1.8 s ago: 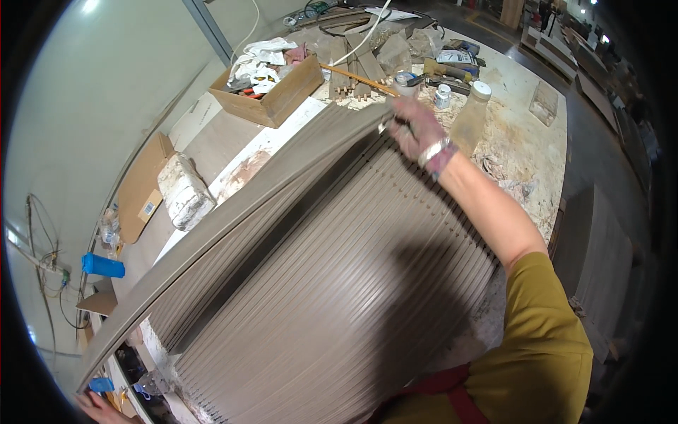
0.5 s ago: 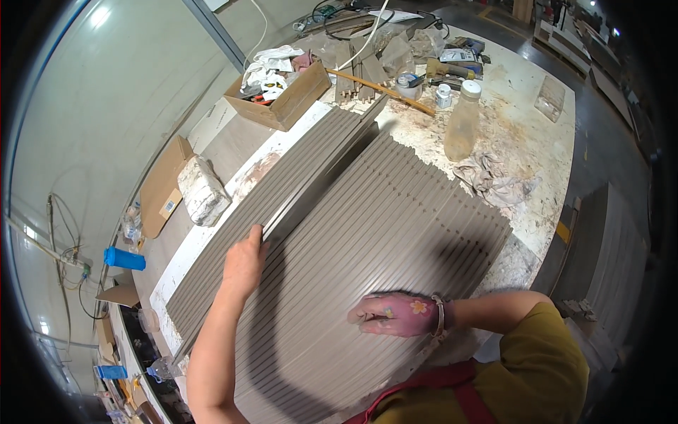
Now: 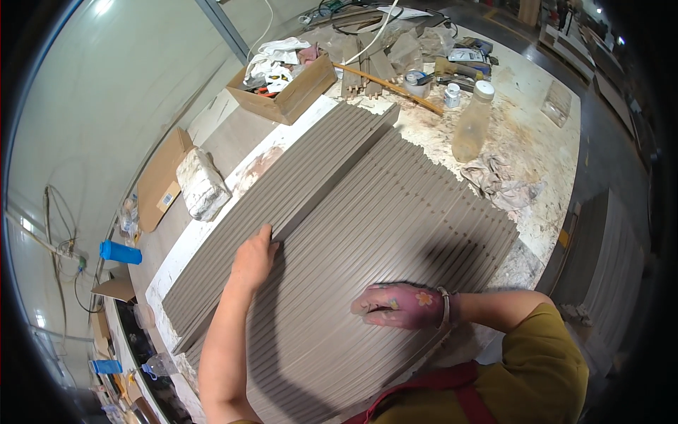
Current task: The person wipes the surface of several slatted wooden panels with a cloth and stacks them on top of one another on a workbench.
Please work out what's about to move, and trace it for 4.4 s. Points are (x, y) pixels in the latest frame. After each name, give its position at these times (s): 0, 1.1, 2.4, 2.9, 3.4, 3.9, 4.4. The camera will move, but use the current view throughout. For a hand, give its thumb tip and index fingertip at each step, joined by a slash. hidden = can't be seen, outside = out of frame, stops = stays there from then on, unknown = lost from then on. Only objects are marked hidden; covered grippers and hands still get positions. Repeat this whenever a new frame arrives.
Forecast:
long grey-brown wooden slat: (291, 215) (250, 192) (290, 218) (280, 231) (272, 247) (270, 253) (268, 253)
left hand: (275, 247)/(266, 239) (221, 252)/(211, 244) (270, 243)/(266, 234) (222, 271)/(214, 269) (178, 332)/(184, 332) (182, 330)/(190, 340) (175, 324)/(178, 322)
right hand: (370, 322)/(357, 311) (318, 219)/(317, 192) (329, 230)/(326, 201) (395, 115)/(394, 107) (407, 101)/(409, 98) (406, 103)/(409, 105) (399, 89)/(402, 80)

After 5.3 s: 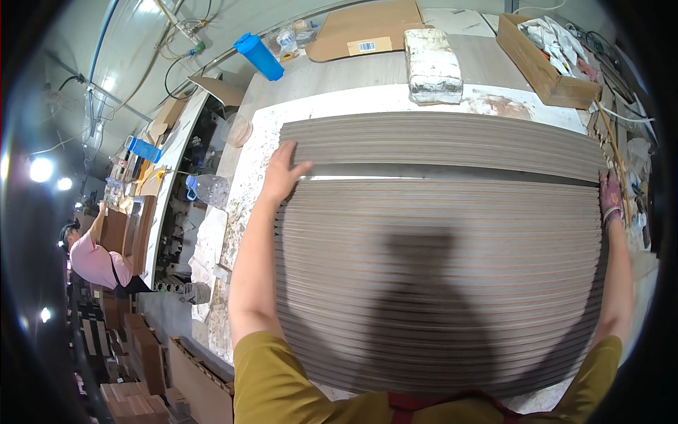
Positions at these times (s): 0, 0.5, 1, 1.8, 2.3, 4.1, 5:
bundle of grey-brown wooden slats: (445, 153) (442, 154) (443, 154) (442, 157) (441, 155) (599, 314) (448, 345)
left hand: (307, 161)/(289, 142) (302, 174)/(294, 147) (302, 177)/(296, 146) (300, 177)/(299, 144) (305, 177)/(303, 146) outside/(585, 345) (358, 399)/(356, 382)
right hand: (604, 175)/(611, 169) (602, 172)/(609, 169) (603, 174)/(612, 167) (602, 173)/(610, 166) (590, 167)/(599, 149) unknown

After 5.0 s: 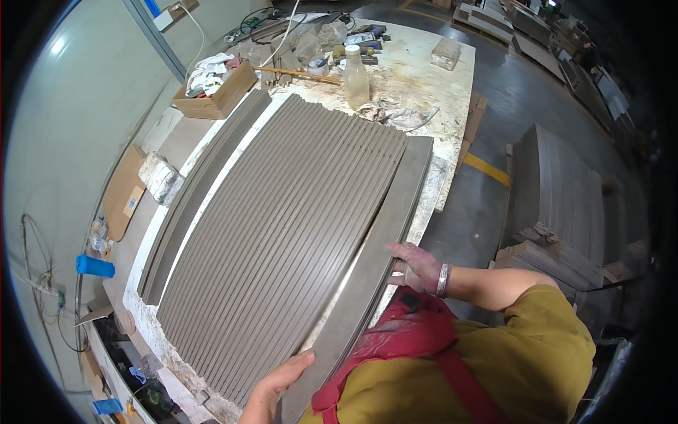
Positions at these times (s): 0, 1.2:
left hand: (314, 355)/(315, 354) (313, 380)/(298, 367)

